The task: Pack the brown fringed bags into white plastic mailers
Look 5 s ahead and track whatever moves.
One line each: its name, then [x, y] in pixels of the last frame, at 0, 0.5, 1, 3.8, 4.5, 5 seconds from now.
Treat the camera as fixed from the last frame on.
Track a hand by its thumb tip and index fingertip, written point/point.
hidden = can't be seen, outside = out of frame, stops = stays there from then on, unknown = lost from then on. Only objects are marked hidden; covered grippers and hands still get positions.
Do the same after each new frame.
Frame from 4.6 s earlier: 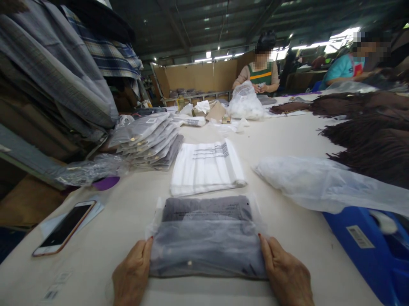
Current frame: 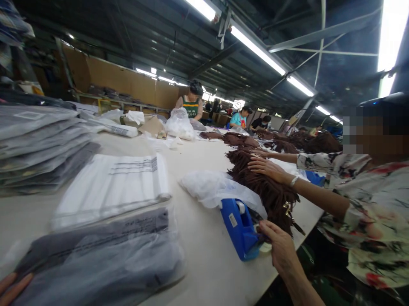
translucent mailer containing a brown bag: hidden hidden [88, 283] outside outside [46, 120]
stack of packed mailers: [38, 149] [38, 149] [38, 149] [38, 149] [25, 140] [62, 145]
right hand: [263, 228]/[262, 231] [262, 255]/[261, 257] [75, 281]/[89, 291] outside unknown

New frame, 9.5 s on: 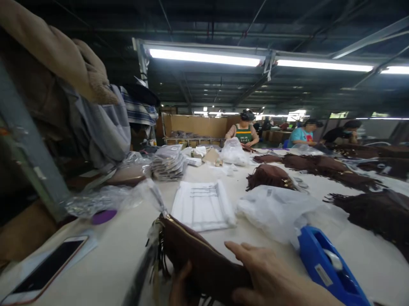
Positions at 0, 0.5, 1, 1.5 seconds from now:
brown fringed bag: [203, 262] [206, 266] [206, 295] [196, 221]
right hand: [239, 293]/[226, 260] [229, 257]/[227, 260] [226, 279]/[225, 270] [238, 215]/[228, 213]

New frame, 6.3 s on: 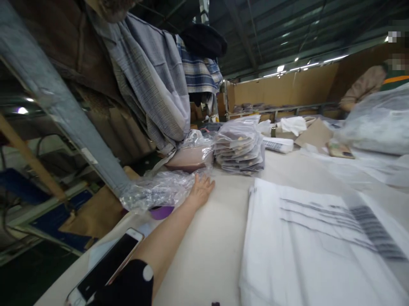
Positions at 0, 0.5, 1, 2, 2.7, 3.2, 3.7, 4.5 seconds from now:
left hand: [208, 193]/[211, 184] [200, 184]/[196, 179] [207, 196]/[207, 194] unknown

